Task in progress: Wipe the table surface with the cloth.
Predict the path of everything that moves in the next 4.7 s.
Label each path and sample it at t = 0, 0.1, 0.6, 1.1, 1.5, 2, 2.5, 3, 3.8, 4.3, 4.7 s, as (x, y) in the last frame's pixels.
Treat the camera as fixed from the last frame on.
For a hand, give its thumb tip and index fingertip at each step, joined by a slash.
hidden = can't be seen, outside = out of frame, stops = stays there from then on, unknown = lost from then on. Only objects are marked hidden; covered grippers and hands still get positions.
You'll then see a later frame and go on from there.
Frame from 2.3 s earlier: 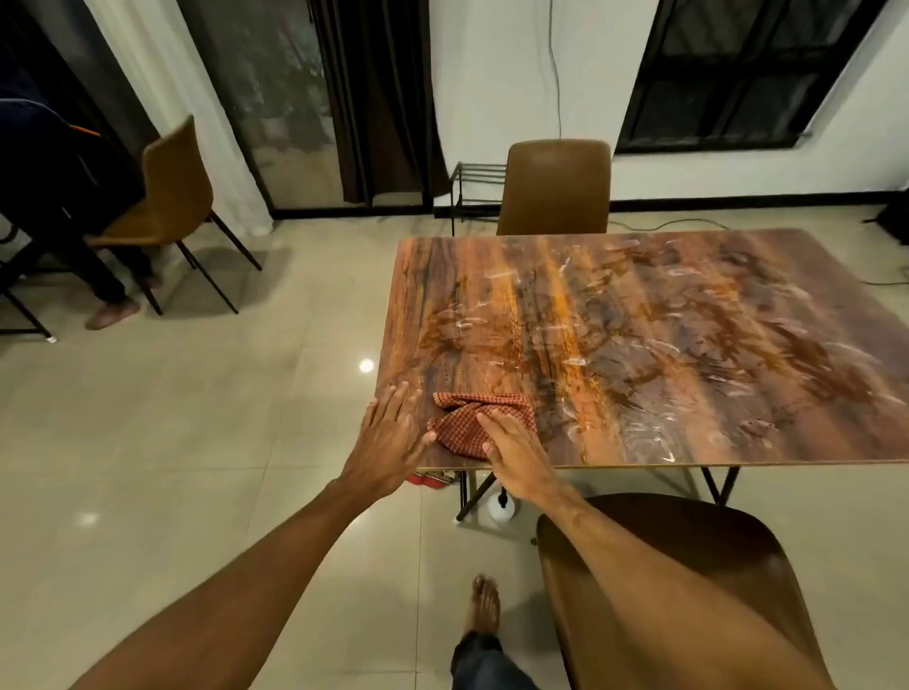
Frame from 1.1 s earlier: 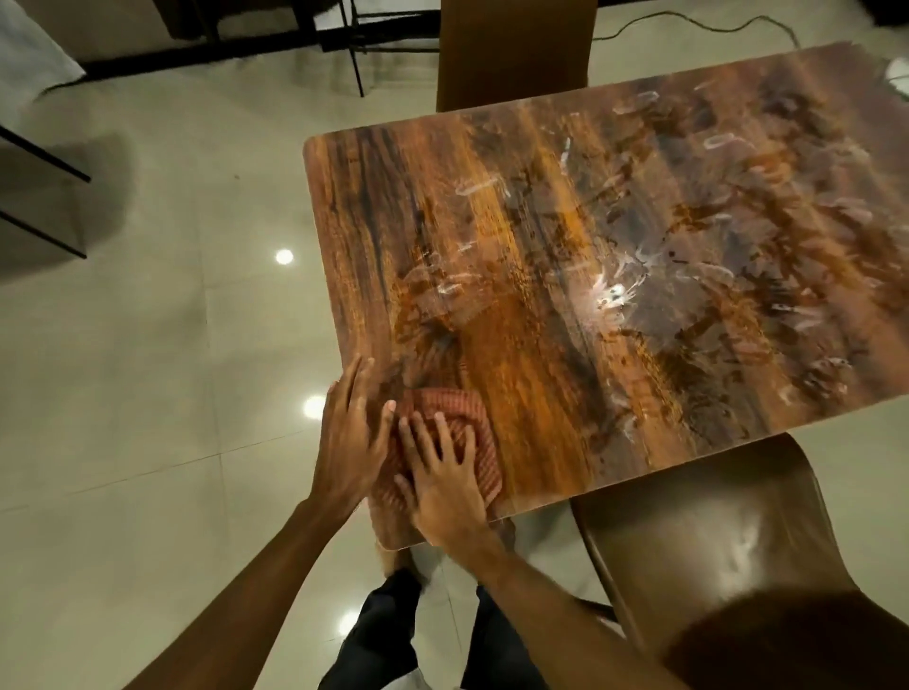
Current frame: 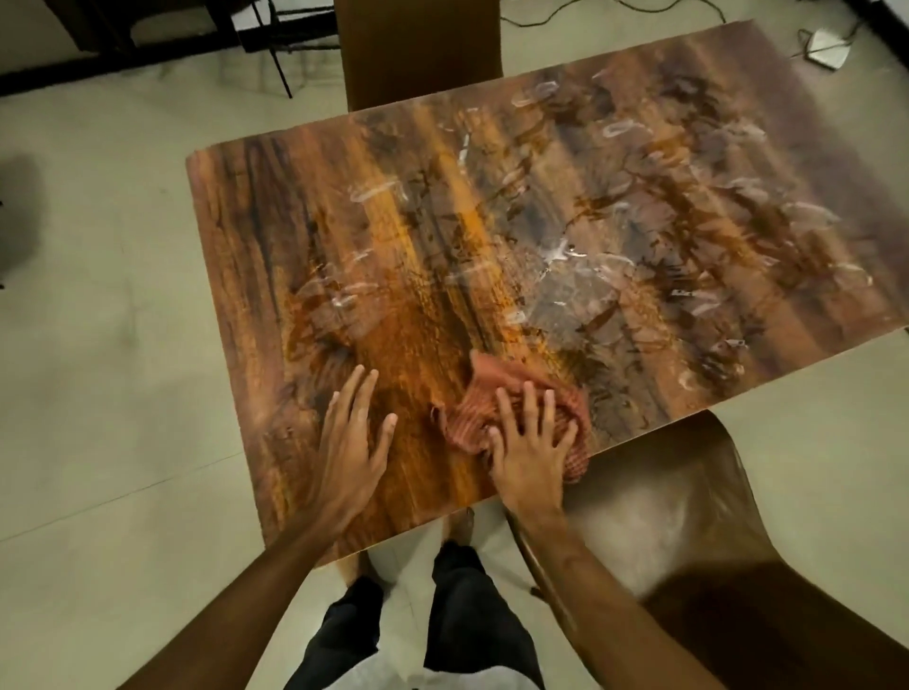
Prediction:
red checkered cloth: (520, 415) (556, 383) (512, 322) (367, 282) (337, 426) (324, 491) (279, 389) (242, 233) (332, 224) (358, 194) (389, 134)
left hand: (393, 412)/(372, 372) (402, 406)/(381, 365) (346, 360)/(322, 327) (232, 313)/(220, 284) (211, 312)/(210, 278) (212, 364)/(221, 322) (185, 244)/(204, 219) (174, 142)/(190, 118) (201, 113)/(222, 97) (274, 113)/(292, 96) (329, 83)/(347, 70)
right hand: (493, 429)/(504, 392) (530, 393)/(549, 362) (480, 326)/(499, 303) (334, 286)/(356, 258) (308, 427)/(349, 400) (291, 487)/(337, 471) (256, 373)/(302, 363) (216, 222)/(256, 207) (305, 205)/(343, 200) (328, 181)/(364, 171) (366, 121)/(399, 113)

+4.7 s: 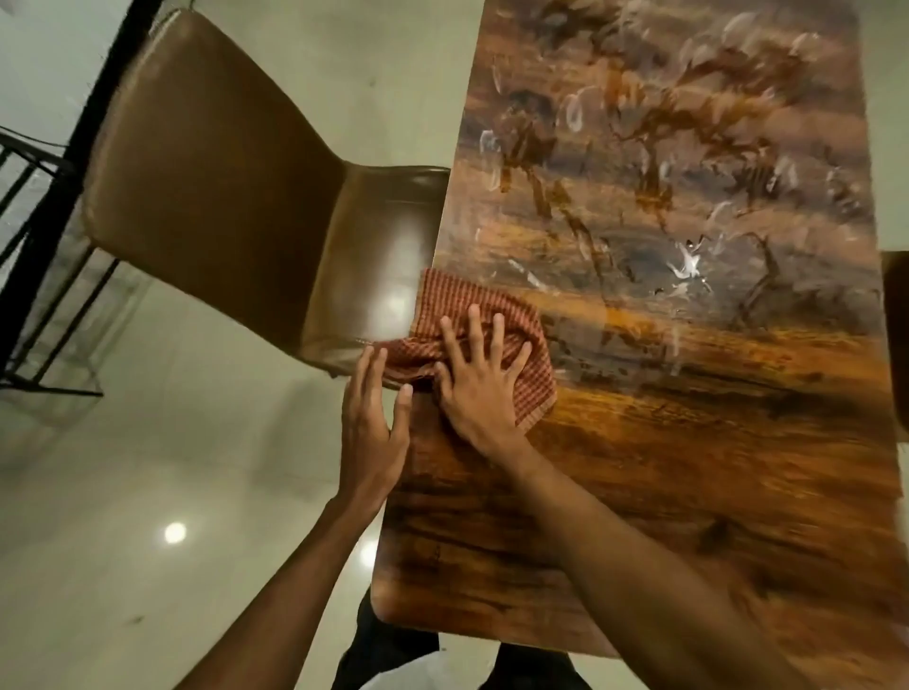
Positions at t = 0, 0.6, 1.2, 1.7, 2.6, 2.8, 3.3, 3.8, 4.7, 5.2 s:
red checkered cloth: (476, 346) (542, 295) (746, 369) (835, 348) (554, 475) (458, 477) (637, 622) (839, 653) (857, 468) (846, 321)
left hand: (407, 386)/(382, 351) (438, 320)/(418, 287) (602, 387)/(574, 346) (691, 408)/(661, 366) (394, 618)/(359, 560) (318, 664)/(284, 608) outside/(422, 616) outside/(736, 635) (896, 511)/(841, 468) (891, 413)/(823, 386)
right hand: (441, 363)/(450, 319) (520, 305)/(533, 269) (711, 374)/(727, 345) (802, 352)/(817, 320) (515, 486)/(525, 438) (423, 503)/(427, 452) (600, 638)/(617, 583) (810, 670)/(810, 612) (854, 485)/(834, 439) (834, 332)/(826, 291)

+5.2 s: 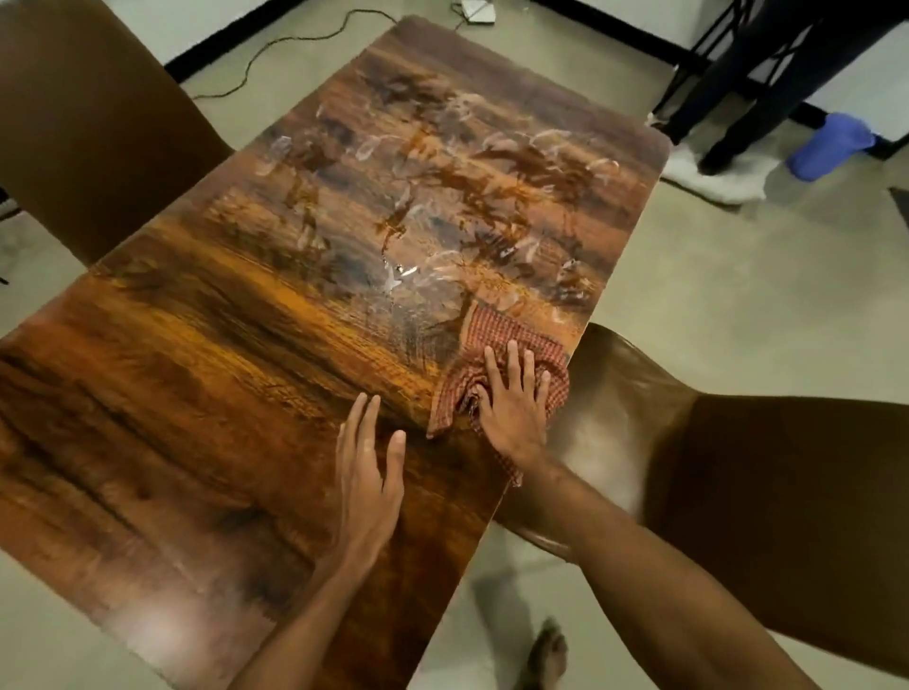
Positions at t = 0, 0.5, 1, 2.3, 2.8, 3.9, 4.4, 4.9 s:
red checkered cloth: (501, 381) (523, 362) (525, 352) (473, 309) (396, 247) (284, 224) (277, 158) (364, 164)
left hand: (395, 429)/(376, 395) (527, 426)/(481, 403) (522, 416)/(476, 403) (512, 353)/(468, 371) (466, 282)/(428, 311) (343, 248)/(307, 273) (300, 186)/(260, 206) (392, 200)/(358, 224)
right hand: (482, 385)/(495, 348) (517, 393)/(500, 355) (525, 378)/(500, 346) (477, 326)/(440, 323) (403, 259)/(366, 253) (284, 235)/(247, 234) (269, 170)/(238, 162) (371, 183)/(337, 179)

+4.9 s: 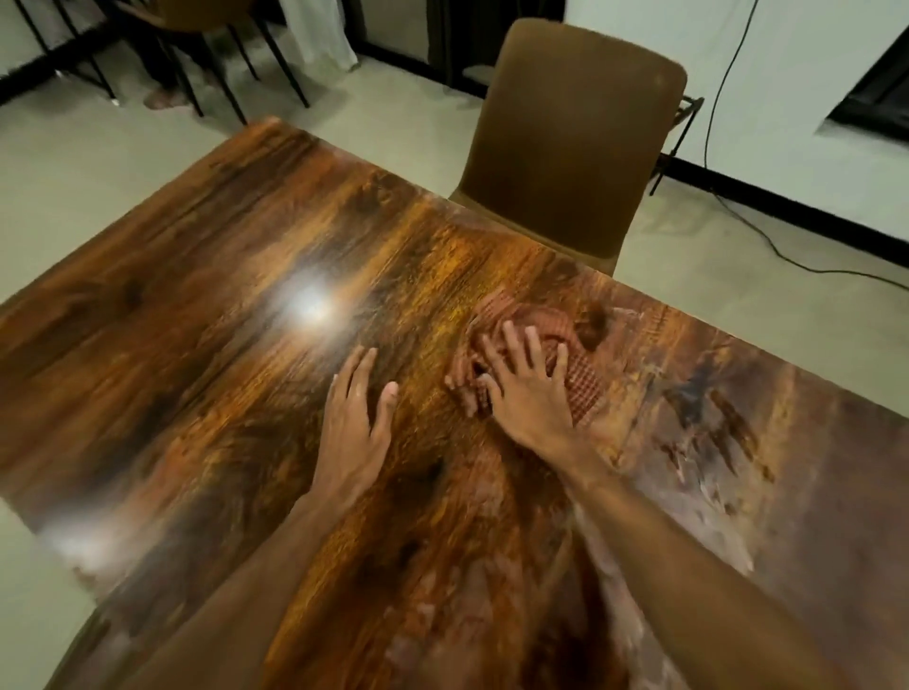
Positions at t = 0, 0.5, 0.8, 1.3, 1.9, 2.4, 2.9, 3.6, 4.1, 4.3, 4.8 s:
red checkered cloth: (523, 361) (352, 595) (358, 579) (480, 621) outside outside outside outside outside outside outside
left hand: (393, 383)/(373, 348) (231, 626)/(214, 568) outside outside outside outside outside outside outside outside outside
right hand: (488, 371)/(492, 332) (305, 645)/(295, 579) (324, 599)/(314, 537) (446, 655)/(435, 584) outside outside outside outside outside outside outside

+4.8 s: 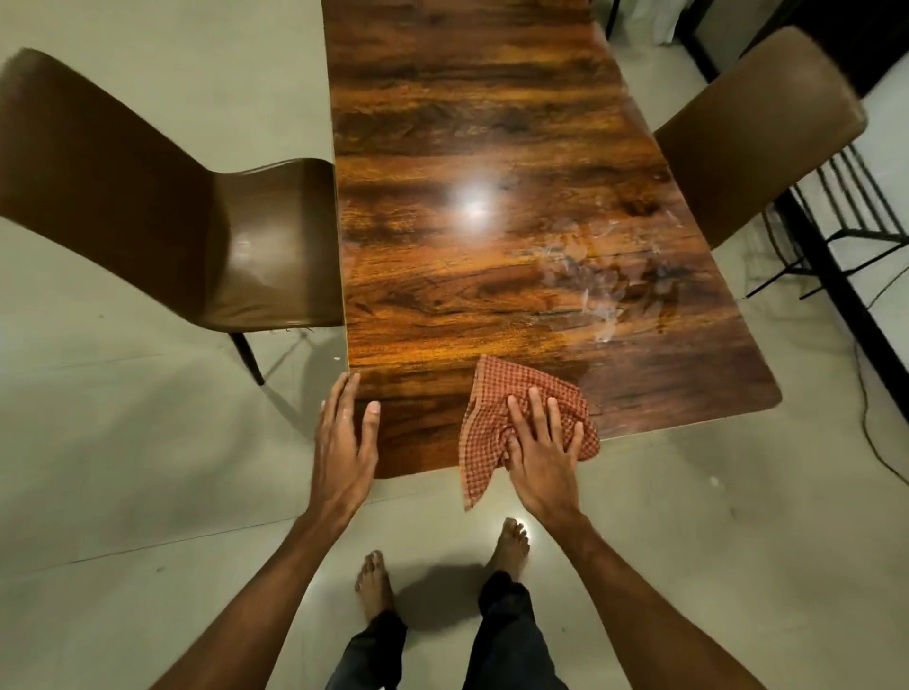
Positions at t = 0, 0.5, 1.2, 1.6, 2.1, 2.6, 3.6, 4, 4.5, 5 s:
red checkered cloth: (523, 420) (662, 375) (655, 360) (563, 320) (511, 267) (376, 229) (625, 233) (640, 178) (680, 261) (600, 371)
left hand: (372, 405)/(356, 373) (559, 361)/(534, 335) (620, 317)/(594, 296) (540, 265)/(517, 252) (452, 232)/(430, 224) (335, 260)/(309, 257) (621, 214)/(586, 207) (627, 212)/(590, 209) (658, 260)/(621, 250) (596, 405)/(552, 393)
right hand: (511, 438)/(518, 395) (649, 386)/(662, 353) (630, 366)/(631, 332) (536, 337)/(525, 305) (499, 276)/(486, 247) (359, 238)/(339, 218) (612, 256)/(585, 236) (632, 190)/(617, 170) (682, 283)/(659, 262) (588, 392)/(563, 362)

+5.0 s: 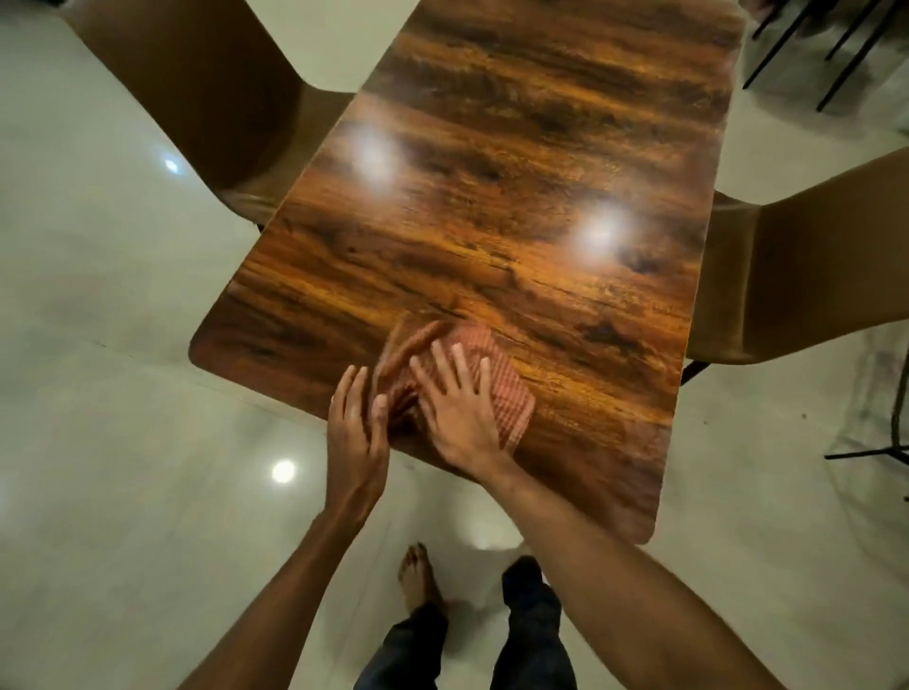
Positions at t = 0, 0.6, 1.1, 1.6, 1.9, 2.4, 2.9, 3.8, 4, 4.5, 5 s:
red checkered cloth: (454, 387) (498, 457) (623, 486) (611, 466) (525, 446) (385, 399) (256, 346) (490, 327) (542, 332) (447, 270) (322, 206)
left hand: (378, 398)/(363, 370) (377, 435)/(363, 400) (577, 450)/(549, 409) (565, 436)/(534, 402) (487, 444)/(455, 413) (296, 407)/(282, 383) (182, 365)/(176, 347) (430, 280)/(423, 259) (446, 269)/(440, 250) (343, 222)/(343, 210) (180, 184)/(184, 175)
right hand: (424, 398)/(422, 358) (487, 482)/(486, 439) (621, 511)/(616, 466) (585, 507)/(586, 455) (481, 493)/(472, 434) (349, 431)/(336, 385) (225, 380)/(209, 338) (450, 336)/(471, 296) (523, 336)/(539, 306) (419, 272)/(433, 243) (290, 214)/(306, 187)

